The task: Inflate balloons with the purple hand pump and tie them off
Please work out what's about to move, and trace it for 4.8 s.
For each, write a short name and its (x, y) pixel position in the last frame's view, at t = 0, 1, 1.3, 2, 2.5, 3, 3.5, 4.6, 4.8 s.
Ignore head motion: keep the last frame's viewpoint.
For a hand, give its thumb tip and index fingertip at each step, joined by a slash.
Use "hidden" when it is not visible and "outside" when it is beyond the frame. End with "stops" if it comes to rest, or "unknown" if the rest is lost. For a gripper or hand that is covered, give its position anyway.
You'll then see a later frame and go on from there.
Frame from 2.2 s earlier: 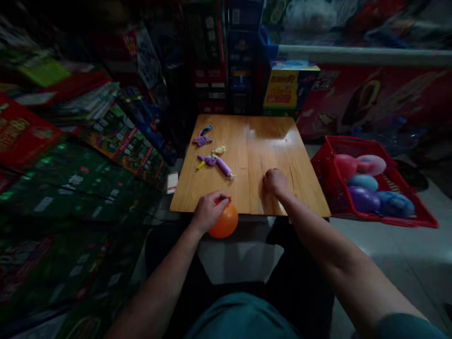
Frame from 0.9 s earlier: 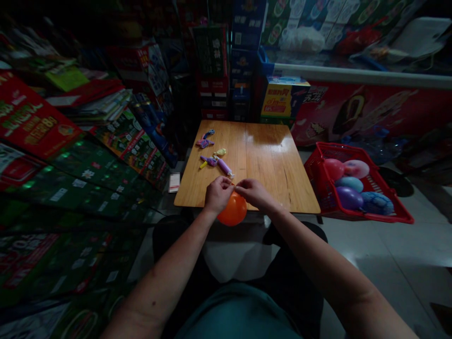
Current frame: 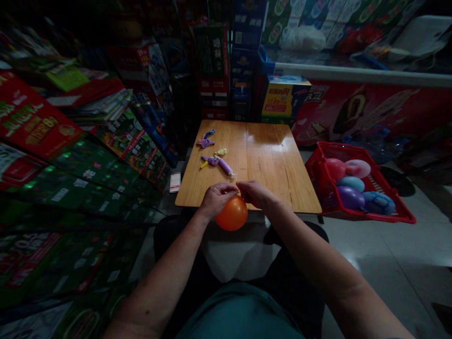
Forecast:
orange balloon: (232, 214) (230, 215) (231, 213) (235, 201) (233, 203) (233, 216) (228, 222) stops
left hand: (238, 192)/(238, 190) (234, 190)/(235, 190) (231, 187)/(228, 185) (235, 187)/(236, 184) (237, 190)/(238, 186) (229, 191)/(229, 190) (232, 196)/(233, 197) (226, 193)/(225, 191) (229, 194)/(228, 193)
right hand: (237, 187)/(243, 191) (227, 185)/(231, 191) (239, 181)/(247, 188) (237, 186)/(236, 186) (238, 189)/(237, 191) (237, 192)/(237, 191) (237, 184)/(240, 184) (235, 190)/(236, 190) (231, 197)/(231, 199)

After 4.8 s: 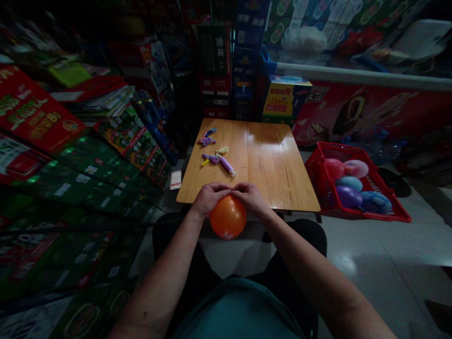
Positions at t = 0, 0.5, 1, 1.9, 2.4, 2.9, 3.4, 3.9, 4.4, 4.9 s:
orange balloon: (228, 218) (229, 218) (231, 217) (244, 217) (260, 214) (303, 217) (371, 204) (388, 162) (372, 172) (372, 172)
left hand: (231, 190)/(230, 189) (236, 191)/(235, 190) (239, 196)/(243, 192) (242, 196)/(242, 196) (254, 197)/(250, 191) (281, 202)/(282, 201) (332, 191)/(330, 192) (369, 152)/(366, 150) (358, 168)/(358, 168) (354, 178)/(357, 177)
right hand: (233, 194)/(233, 196) (238, 191)/(241, 195) (237, 192)/(239, 195) (243, 192)/(244, 198) (255, 195)/(253, 198) (282, 199)/(280, 204) (339, 198)/(333, 194) (367, 178)/(377, 170) (361, 181)/(366, 175) (361, 186)/(367, 181)

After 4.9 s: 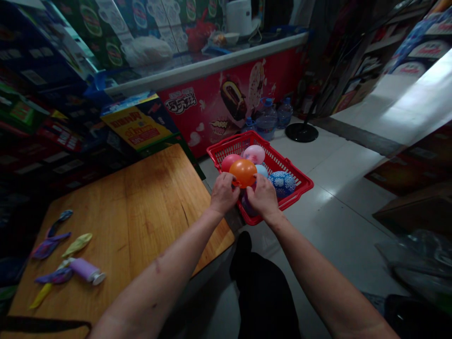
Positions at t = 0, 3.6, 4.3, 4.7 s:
orange balloon: (243, 172) (191, 198) stops
pale yellow balloon: (78, 245) (78, 245) (78, 245) (66, 252)
left hand: (237, 185)/(238, 182) (11, 284)/(20, 278) (48, 264)/(55, 258) (34, 262)/(44, 258)
right hand: (251, 187)/(254, 176) outside (53, 290)/(54, 292) (64, 274)/(63, 270)

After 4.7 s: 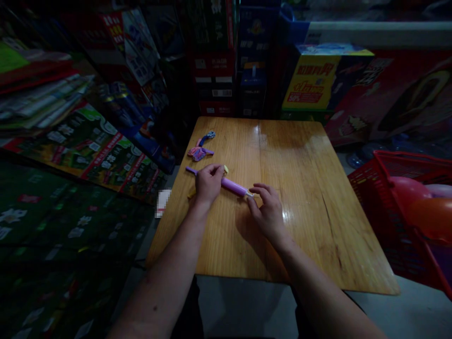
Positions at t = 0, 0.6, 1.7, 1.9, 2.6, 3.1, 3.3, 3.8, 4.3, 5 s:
pale yellow balloon: (225, 169) (244, 189) (234, 215) (233, 214) (243, 202) (235, 209) (229, 217) (233, 200) stops
left hand: (225, 167)/(225, 168) (244, 195)/(244, 194) (242, 204)/(239, 206) (241, 203)/(240, 206) (244, 206)/(245, 210) (238, 202)/(239, 211) (238, 205)/(237, 214) (231, 201)/(230, 205) (221, 198)/(219, 198) (228, 203)/(236, 211)
right hand: (251, 197)/(250, 193) (248, 203)/(248, 203) (247, 205)/(247, 208) (243, 207)/(242, 207) (251, 201)/(253, 205) (253, 200)/(258, 202) (253, 197)/(256, 201) (235, 202)/(235, 201) (250, 194)/(252, 199) (233, 209)/(238, 212)

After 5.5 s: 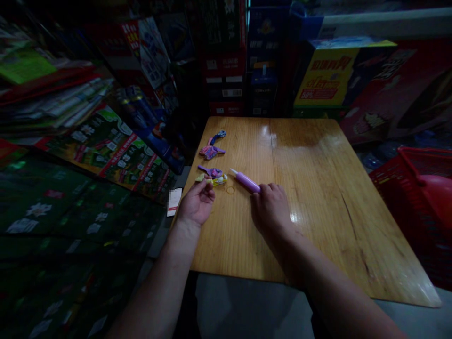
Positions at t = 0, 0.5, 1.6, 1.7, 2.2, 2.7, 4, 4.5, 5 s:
pale yellow balloon: (209, 183) (213, 186) (213, 189) (214, 190) (217, 193) (217, 190) (197, 175) (212, 180) (204, 182)
purple hand pump: (247, 183) (246, 201) (240, 205) (241, 205) (243, 205) (245, 204) (233, 180) (249, 191) (249, 192)
left hand: (208, 180)/(204, 177) (215, 184)/(210, 180) (220, 192)/(218, 188) (221, 192)/(218, 189) (224, 196)/(222, 195) (227, 195)/(225, 193) (216, 176)/(217, 172) (231, 184)/(231, 181) (234, 189)/(232, 184)
right hand: (258, 194)/(258, 191) (259, 209)/(259, 209) (253, 212)/(251, 216) (254, 212)/(252, 216) (255, 215)/(254, 213) (257, 214)/(256, 211) (289, 188)/(292, 190) (275, 195)/(276, 194) (277, 193)/(276, 195)

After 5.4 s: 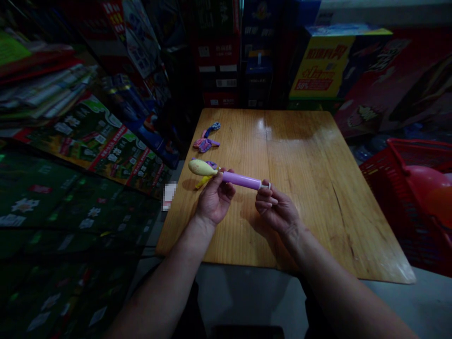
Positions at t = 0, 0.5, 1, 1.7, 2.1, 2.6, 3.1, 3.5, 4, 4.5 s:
pale yellow balloon: (201, 168) (198, 164) (191, 165) (198, 166) (206, 171) (207, 172) (206, 167) (195, 167) (191, 165) (208, 171)
purple hand pump: (241, 181) (240, 179) (233, 174) (240, 174) (246, 181) (249, 181) (248, 181) (240, 174) (233, 172) (249, 180)
left hand: (223, 173)/(225, 171) (218, 171)/(221, 168) (217, 170)/(220, 167) (222, 172)/(225, 168) (225, 173)/(228, 170) (229, 176)/(232, 172) (230, 176)/(234, 172) (221, 172)/(224, 168) (219, 170)/(222, 167) (227, 173)/(230, 169)
right hand: (267, 186)/(267, 185) (275, 185)/(275, 184) (280, 183)/(282, 179) (281, 183)/(283, 178) (276, 185)/(277, 180) (274, 186)/(274, 181) (272, 188)/(272, 183) (283, 184)/(284, 179) stops

